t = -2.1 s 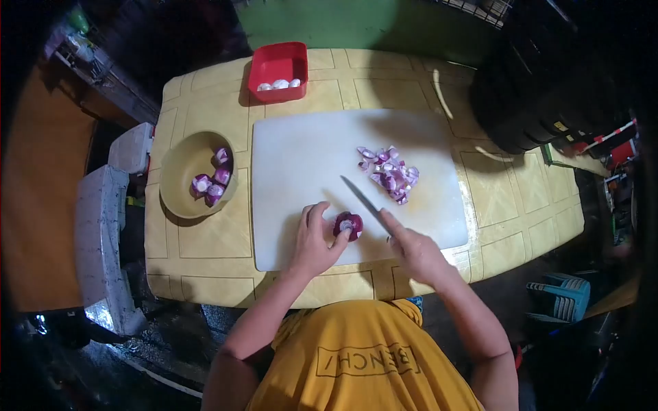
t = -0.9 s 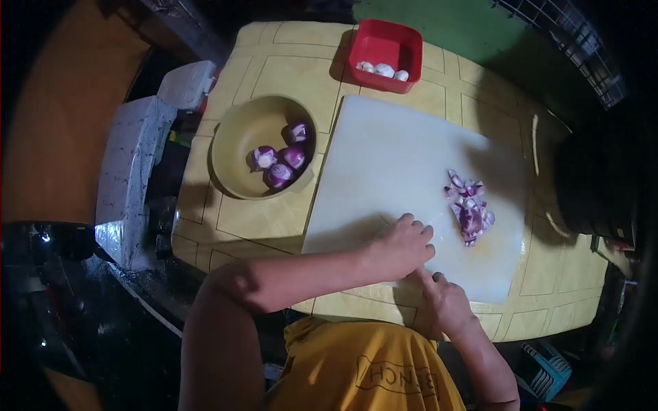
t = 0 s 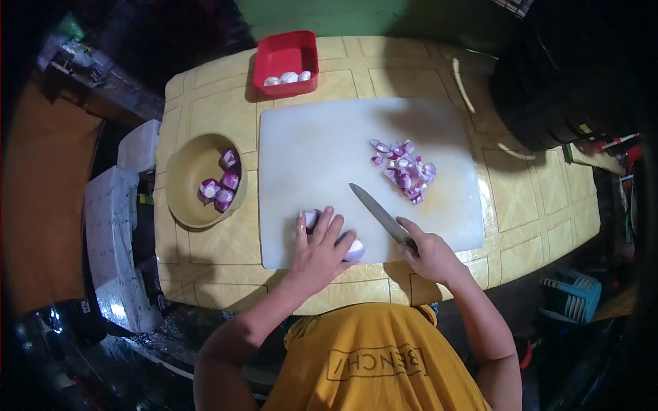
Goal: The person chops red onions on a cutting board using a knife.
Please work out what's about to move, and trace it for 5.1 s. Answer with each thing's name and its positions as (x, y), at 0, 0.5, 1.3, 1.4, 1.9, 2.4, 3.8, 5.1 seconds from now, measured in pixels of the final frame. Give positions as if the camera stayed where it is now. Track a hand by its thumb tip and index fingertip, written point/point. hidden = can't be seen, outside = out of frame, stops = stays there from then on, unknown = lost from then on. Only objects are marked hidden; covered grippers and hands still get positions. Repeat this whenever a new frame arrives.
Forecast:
kitchen knife with black handle: (389, 223) (393, 218) (375, 234) (374, 233) (373, 233) (362, 234) (357, 247) (382, 253)
peeled red onion: (352, 248) (310, 221) (339, 221) stops
red onion half: (309, 220) (272, 220) stops
left hand: (349, 257)/(344, 229) (274, 216)/(263, 202) (343, 232)/(340, 194) (344, 235)/(347, 194) (337, 238)/(349, 209) (336, 239)/(348, 209) stops
right hand: (406, 249)/(400, 220) (408, 247)/(404, 219) (405, 276)/(388, 234) (408, 273)/(388, 232) (409, 264)/(383, 232) (403, 265)/(374, 231) (402, 286)/(370, 248) (421, 278)/(395, 244)

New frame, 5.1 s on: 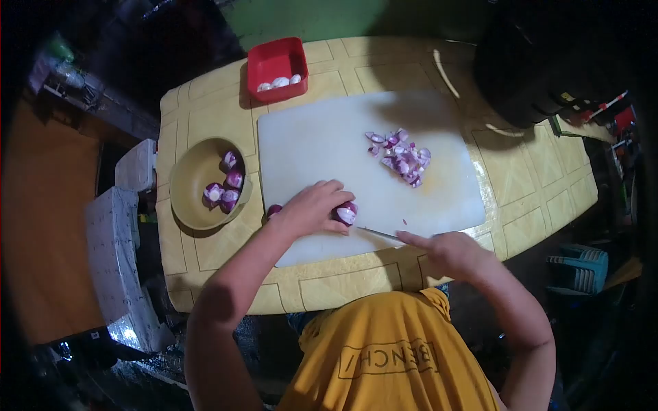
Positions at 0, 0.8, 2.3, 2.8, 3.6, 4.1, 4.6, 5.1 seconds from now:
kitchen knife with black handle: (390, 237) (382, 213) (362, 206) (383, 175) (385, 185) (397, 174) (378, 179) (388, 205)
peeled red onion: (345, 213) (366, 206) (361, 206) (365, 192) hidden hidden hidden hidden
red onion half: (275, 213) (275, 213) (275, 213) (275, 213) (279, 212) (327, 199) (335, 198) (343, 204)
left hand: (344, 233)/(350, 199) (363, 220)/(360, 199) (356, 219)/(351, 207) (366, 200)/(357, 185) (282, 218)/(269, 206) (330, 210)/(320, 192) (337, 210)/(330, 189) (349, 209)/(337, 186)
right hand: (430, 257)/(401, 227) (413, 259)/(393, 219) (394, 251)/(376, 215) (407, 208)/(390, 175) (405, 215)/(391, 184) (422, 203)/(405, 174) (407, 208)/(389, 172) (422, 227)/(402, 202)

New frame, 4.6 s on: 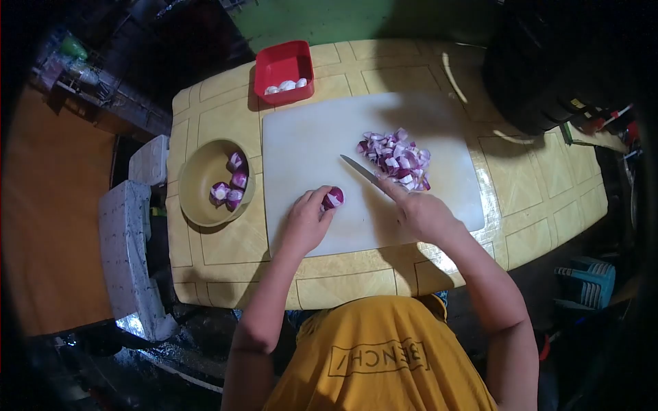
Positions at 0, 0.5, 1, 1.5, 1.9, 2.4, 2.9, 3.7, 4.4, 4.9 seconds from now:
kitchen knife with black handle: (374, 181) (382, 207) (372, 199) (369, 208) (380, 213) (362, 218) (365, 222) (382, 226) (380, 230) (394, 227)
red onion half: (332, 198) (340, 204) (341, 201) (340, 202) (340, 203) (341, 204) (341, 205) (341, 206) (347, 208) (359, 196)
left hand: (334, 210)/(328, 189) (345, 209)/(335, 186) (342, 215)/(346, 196) (341, 216)/(346, 192) (340, 218)/(345, 192) (338, 219)/(345, 193) (335, 222)/(345, 193) (334, 223)/(344, 192) (332, 218)/(342, 194) (348, 204)/(350, 178)
right hand: (402, 210)/(386, 174) (415, 229)/(396, 204) (402, 213)/(381, 196) (408, 224)/(384, 203) (419, 230)/(395, 209) (399, 237)/(375, 213) (404, 245)/(377, 220) (420, 246)/(395, 224) (416, 253)/(392, 226) (428, 244)/(410, 226)

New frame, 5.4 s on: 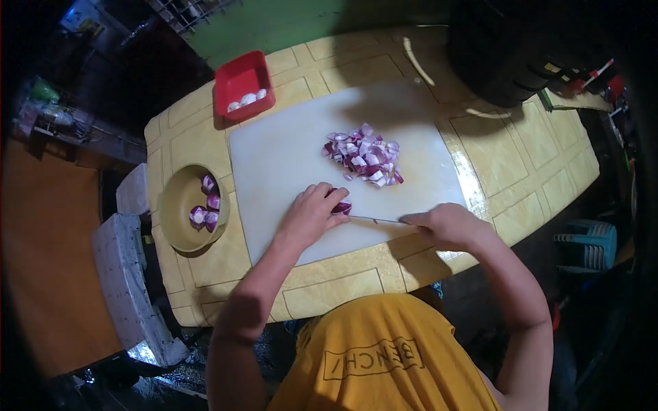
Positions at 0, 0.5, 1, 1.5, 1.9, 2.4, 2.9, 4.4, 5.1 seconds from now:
kitchen knife with black handle: (389, 221) (356, 213) (356, 214) (345, 214) (338, 209) (333, 214) (374, 182) (330, 181) (314, 189)
peeled red onion: (198, 215) (198, 215) (198, 215) (198, 215) (198, 215) (198, 215) (198, 215) (300, 203) (283, 216)
left hand: (346, 220)/(343, 194) (348, 222)/(327, 201) (338, 222)/(328, 202) (336, 223)/(324, 205) (333, 225)/(324, 206) (331, 225)/(323, 212) (321, 175)/(316, 159) (306, 203)/(306, 200) (294, 223)/(282, 206)
right hand: (425, 233)/(405, 221) (386, 248)/(369, 214) (391, 250)/(369, 215) (386, 247)/(359, 210) (376, 241)/(349, 203) (370, 248)/(346, 213) (387, 195)/(368, 168) (330, 226)/(335, 192) (312, 226)/(316, 204)

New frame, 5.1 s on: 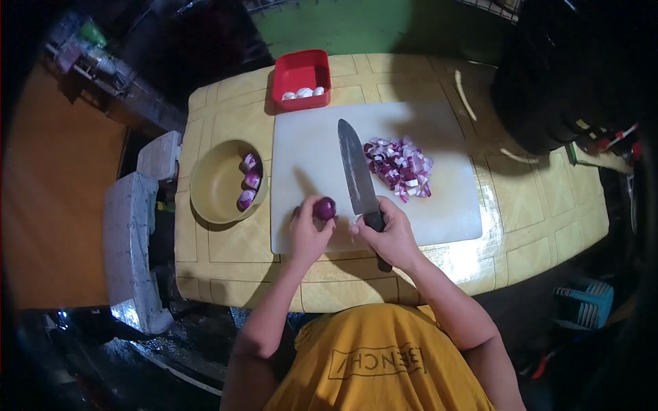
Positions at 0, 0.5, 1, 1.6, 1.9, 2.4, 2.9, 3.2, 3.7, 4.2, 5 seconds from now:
kitchen knife with black handle: (362, 190) (268, 237) (369, 221) (354, 224) (350, 219) (367, 220) (402, 213) (397, 212) (390, 213) (401, 208) (402, 209)
peeled red onion: (324, 210) (335, 219) (342, 217) (342, 218) (342, 217) (371, 211) (355, 189) (355, 204) (364, 208) (361, 202) (362, 208)
left hand: (330, 219)/(323, 201) (334, 223)/(326, 214) (343, 218)/(336, 207) (343, 220)/(333, 215) (344, 219)/(332, 214) (333, 216)/(324, 196) (363, 196)/(357, 182) (346, 216)/(337, 202) (362, 216)/(360, 201) stops
right hand: (352, 224)/(360, 204) (292, 263)/(278, 240) (396, 255)/(381, 221) (393, 267)/(368, 231) (388, 259)/(364, 222) (390, 250)/(378, 214) (419, 247)/(412, 217) (416, 245)/(408, 216) (410, 242)/(403, 219) (420, 237)/(412, 211) (422, 239)/(414, 212)

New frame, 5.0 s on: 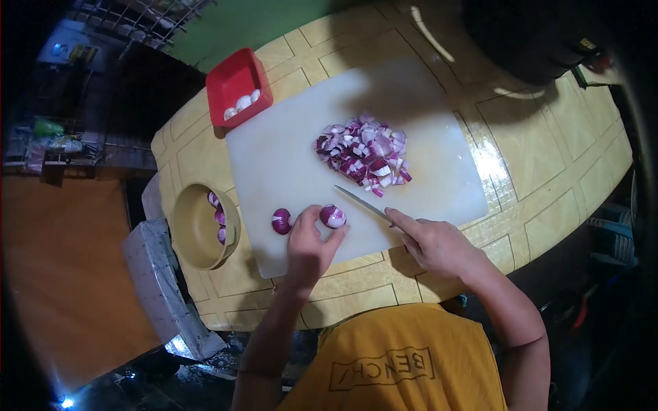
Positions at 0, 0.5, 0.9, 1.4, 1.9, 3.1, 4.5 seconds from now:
kitchen knife with black handle: (375, 211) (377, 208) (364, 221) (359, 223) (358, 230) (361, 235) (344, 240)
left hand: (332, 227)/(322, 211) (332, 220)/(327, 198) (337, 217)/(328, 201) (336, 224)/(337, 201) (335, 228)/(336, 204) stops
right hand: (407, 242)/(392, 210) (411, 249)/(393, 211) (411, 259)/(381, 221) (400, 252)/(369, 217) (404, 263)/(370, 226) (408, 272)/(374, 235) (389, 275)/(351, 240)

